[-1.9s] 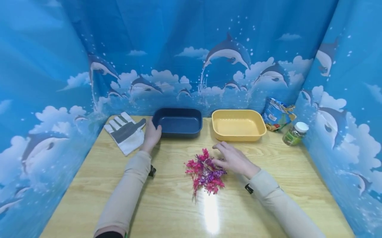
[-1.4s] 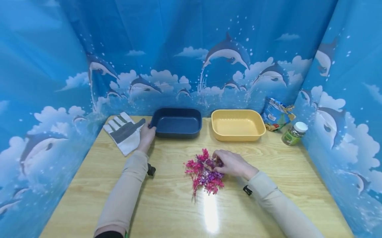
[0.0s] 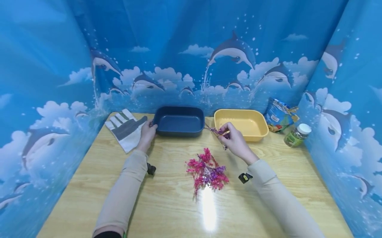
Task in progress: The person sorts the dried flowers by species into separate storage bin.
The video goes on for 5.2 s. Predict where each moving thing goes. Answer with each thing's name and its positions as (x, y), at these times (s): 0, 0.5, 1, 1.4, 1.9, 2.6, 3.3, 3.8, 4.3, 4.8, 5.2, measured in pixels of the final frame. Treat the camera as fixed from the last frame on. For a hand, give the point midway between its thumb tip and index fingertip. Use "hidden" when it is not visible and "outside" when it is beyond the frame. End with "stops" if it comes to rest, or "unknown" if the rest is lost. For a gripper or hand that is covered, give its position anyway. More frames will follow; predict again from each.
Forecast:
purple dried flower sprig: (221, 134) (202, 120) (188, 113) (183, 113) (180, 114) (175, 118) (165, 125) stops
right hand: (220, 134) (202, 121) (189, 115) (182, 113) (180, 111) (174, 113) (165, 113) (172, 107) (187, 108) (197, 126) (203, 147)

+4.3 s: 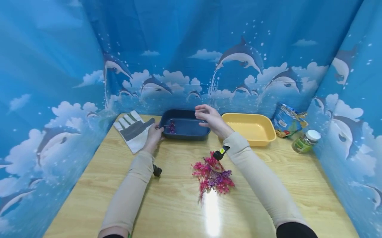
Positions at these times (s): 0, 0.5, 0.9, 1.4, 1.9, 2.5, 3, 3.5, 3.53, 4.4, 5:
purple dried flower sprig: (221, 177) (221, 177) (221, 177) (219, 173) (217, 170) (222, 168) (227, 164) (224, 170) (225, 170) (223, 172) (215, 168)
right hand: (194, 111) (203, 129) (210, 150) (210, 173) (210, 166) (213, 162) (218, 153) (216, 159) stops

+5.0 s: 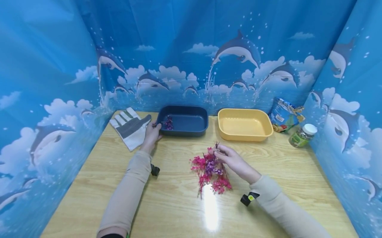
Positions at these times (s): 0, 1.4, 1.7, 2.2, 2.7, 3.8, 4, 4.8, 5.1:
purple dried flower sprig: (213, 165) (214, 143) (203, 129) (196, 119) (189, 116) (183, 125) stops
right hand: (213, 153) (210, 135) (200, 122) (194, 112) (188, 109) (183, 113) (185, 111) (197, 116) (204, 127)

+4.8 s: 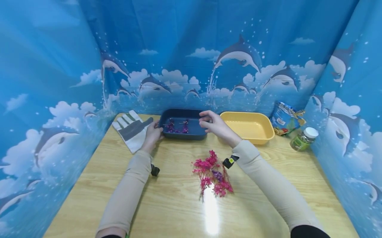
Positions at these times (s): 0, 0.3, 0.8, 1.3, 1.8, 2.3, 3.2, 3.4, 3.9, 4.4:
purple dried flower sprig: (218, 176) (218, 176) (218, 176) (217, 173) (218, 170) (224, 157) (219, 134) (215, 129) (211, 121) (205, 113)
right hand: (199, 118) (206, 129) (214, 159) (211, 173) (212, 168) (218, 159) (211, 135) (208, 128) (207, 119) (202, 114)

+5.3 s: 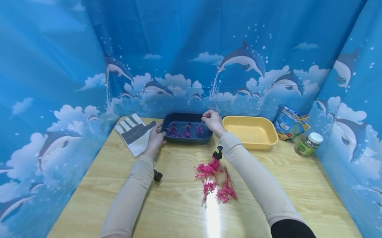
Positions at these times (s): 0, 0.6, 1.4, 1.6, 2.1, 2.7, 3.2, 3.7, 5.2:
pink dried flower sprig: (226, 191) (226, 191) (226, 191) (226, 191) (226, 191) (227, 191) (235, 192) (249, 165) (236, 116)
left hand: (162, 127) (162, 127) (196, 124) (216, 139) (231, 170) (228, 178) (231, 175) (239, 157) (229, 122)
right hand: (202, 117) (212, 111) (269, 114) (276, 119) (278, 130) (275, 138) (274, 139) (272, 140) (269, 140)

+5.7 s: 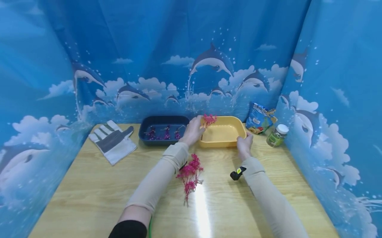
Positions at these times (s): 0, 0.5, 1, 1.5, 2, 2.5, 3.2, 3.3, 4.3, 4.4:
pink dried flower sprig: (208, 120) (207, 128) (207, 128) (207, 128) (207, 128) (207, 128) (207, 128) (207, 128) hidden hidden
pink dried flower sprig: (195, 165) (195, 165) (195, 165) (195, 165) (197, 171) (204, 169) (206, 166) (208, 165) (216, 131) (214, 129)
left hand: (204, 123) (203, 122) (211, 149) (204, 168) (198, 176) (203, 167) (203, 167) (205, 166) (214, 133) (213, 131)

